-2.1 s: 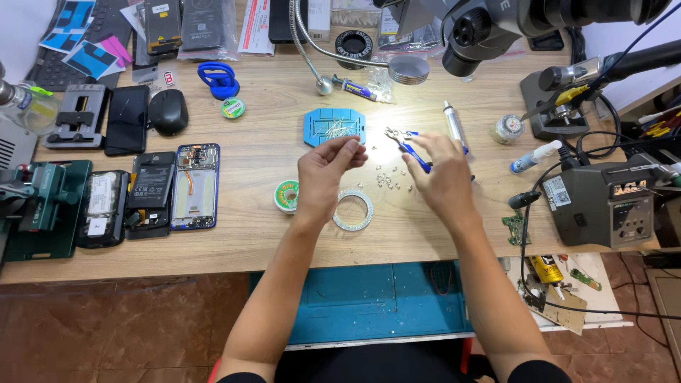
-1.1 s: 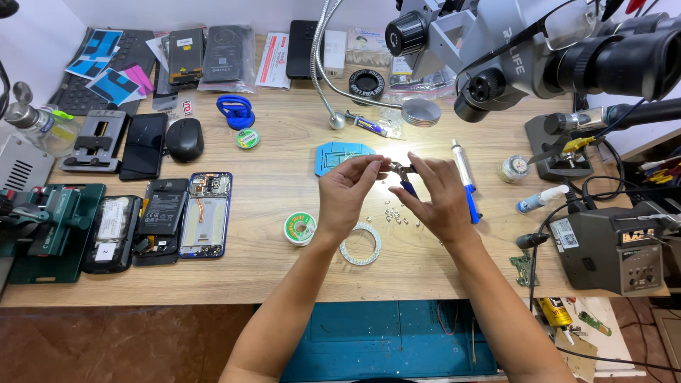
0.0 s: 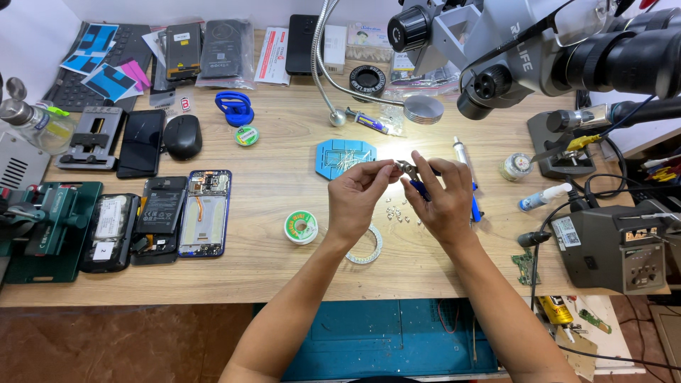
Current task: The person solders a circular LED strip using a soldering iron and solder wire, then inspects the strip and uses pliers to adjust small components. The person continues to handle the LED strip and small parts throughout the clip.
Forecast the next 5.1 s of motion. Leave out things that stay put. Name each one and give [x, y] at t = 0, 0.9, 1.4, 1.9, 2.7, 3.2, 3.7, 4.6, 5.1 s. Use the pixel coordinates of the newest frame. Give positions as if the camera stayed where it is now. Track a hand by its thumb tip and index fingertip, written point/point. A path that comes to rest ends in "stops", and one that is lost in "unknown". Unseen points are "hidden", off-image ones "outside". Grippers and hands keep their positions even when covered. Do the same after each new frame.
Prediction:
right hand: [404, 177]/[413, 153] [403, 177]/[408, 156] [403, 177]/[406, 161] [405, 176]/[412, 157] [404, 177]/[408, 157] [404, 177]/[407, 160] [401, 178]/[406, 159] [398, 182]/[400, 161] [406, 176]/[411, 161]

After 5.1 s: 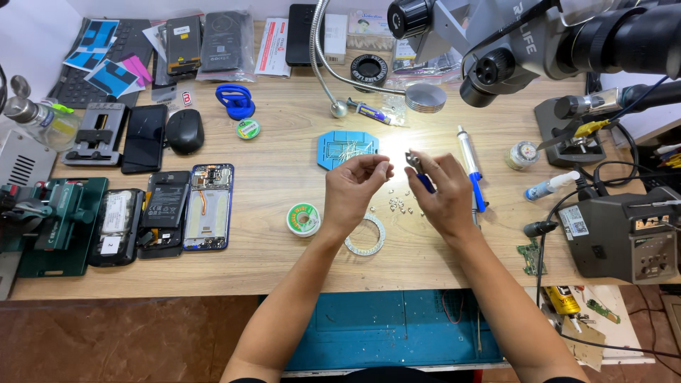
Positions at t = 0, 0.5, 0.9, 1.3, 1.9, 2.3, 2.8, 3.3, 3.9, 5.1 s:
blue-handled cutting pliers: [424, 176] [416, 178] [414, 179] [412, 179] [413, 179] [409, 181] [414, 180] [415, 183] [414, 183] [432, 167]
right hand: [407, 166]/[412, 150] [402, 170]/[405, 149] [401, 170]/[404, 151] [399, 171]/[403, 156] [398, 171]/[402, 150] [397, 173]/[399, 154] [394, 176]/[396, 152] [394, 180]/[395, 157] [396, 179]/[395, 160] [408, 166]/[429, 155]

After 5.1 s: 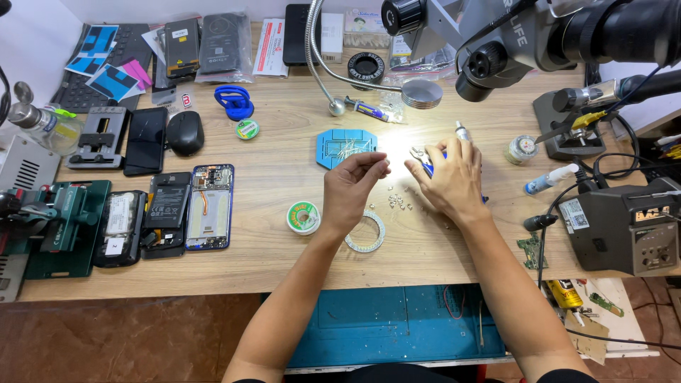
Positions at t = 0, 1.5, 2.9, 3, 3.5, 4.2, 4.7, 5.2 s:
blue-handled cutting pliers: [431, 163] [433, 165] [415, 182] [415, 183] [413, 183] [412, 184] [430, 163] [431, 169]
tiny LED component: [388, 162] [386, 163] [386, 167] [385, 167] [384, 167] [384, 167] [386, 167] [382, 182]
left hand: [387, 164]/[384, 155] [381, 162]/[381, 150] [380, 168]/[382, 160] [380, 169]/[382, 161] [378, 169]/[380, 162] [379, 168]/[380, 160] [385, 171]/[380, 161] [380, 191]/[379, 182]
right hand: [407, 162]/[428, 150] [426, 173]/[439, 158] [398, 184]/[408, 160] [399, 183]/[407, 161] [396, 183]/[401, 164] [393, 185]/[397, 163] [419, 163]/[430, 150] [385, 182]/[386, 176]

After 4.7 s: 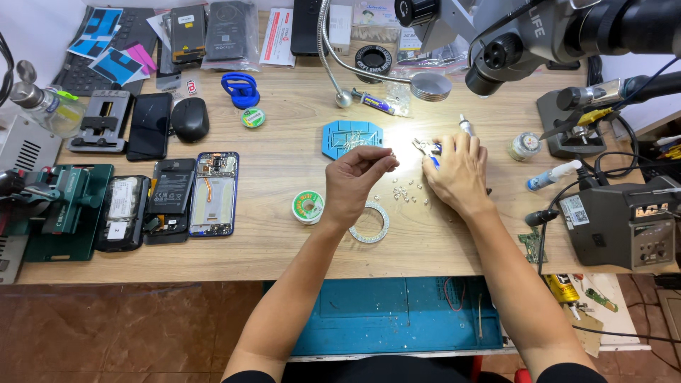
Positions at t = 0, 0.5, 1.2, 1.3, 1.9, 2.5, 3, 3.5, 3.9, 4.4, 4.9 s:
circular LED ring board: [368, 222] [368, 222] [373, 214] [375, 208] [377, 203] [376, 205] [378, 205] [380, 206] [370, 210] stops
tiny LED component: [395, 156] [390, 171] [409, 190] [406, 191] [397, 186] [389, 189] [393, 188] [399, 187] [394, 189] [393, 193] [392, 195]
left hand: [394, 160]/[390, 150] [389, 180]/[388, 171] [371, 207]/[367, 197] [375, 204]/[369, 191] [375, 192]/[382, 179] [384, 187]/[383, 187] [384, 189]/[387, 184] [379, 189]/[379, 178] [377, 189]/[378, 178] [381, 191]/[382, 182] [381, 189]/[383, 181]
right hand: [425, 155]/[436, 143] [393, 172]/[393, 167] [412, 194]/[411, 185] [411, 195]/[410, 184] [398, 188]/[400, 182] [392, 196]/[394, 184] [400, 190]/[399, 186] [403, 188]/[403, 185] [399, 195]/[399, 189] stops

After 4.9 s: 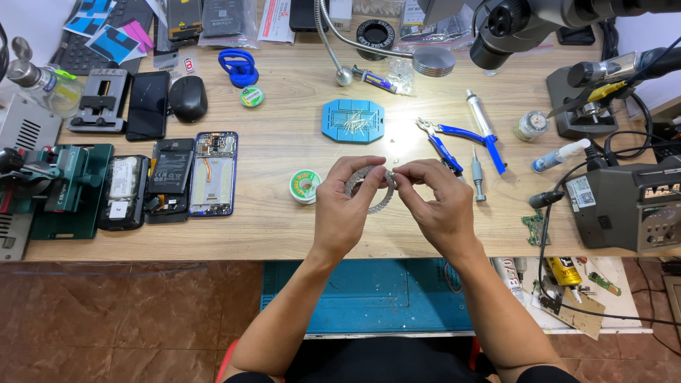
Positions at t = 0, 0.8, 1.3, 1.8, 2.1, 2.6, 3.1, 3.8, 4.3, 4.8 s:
circular LED ring board: [369, 189] [370, 189] [355, 191] [363, 186] stops
left hand: [380, 166]/[382, 158] [381, 170]/[383, 160] [363, 174]/[366, 164] [386, 180]/[387, 174] [387, 178]/[387, 174] [387, 179]/[388, 176] [384, 178]/[387, 176] [384, 178]/[387, 176] [386, 182]/[386, 176] [388, 182]/[387, 178]

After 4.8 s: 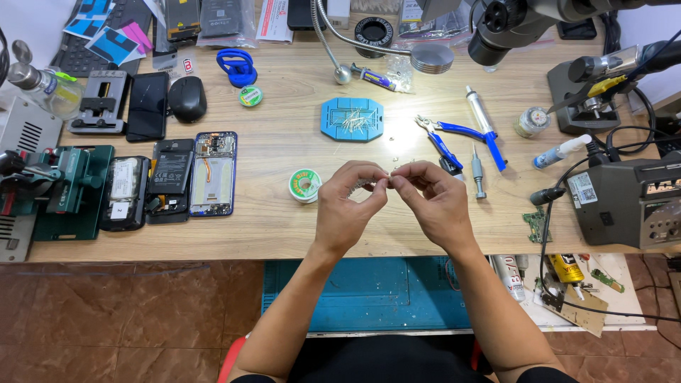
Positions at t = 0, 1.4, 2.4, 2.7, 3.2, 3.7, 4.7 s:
left hand: [386, 180]/[386, 177] [376, 173]/[375, 162] [379, 174]/[383, 163] [382, 177]/[382, 165] [385, 181]/[381, 167] stops

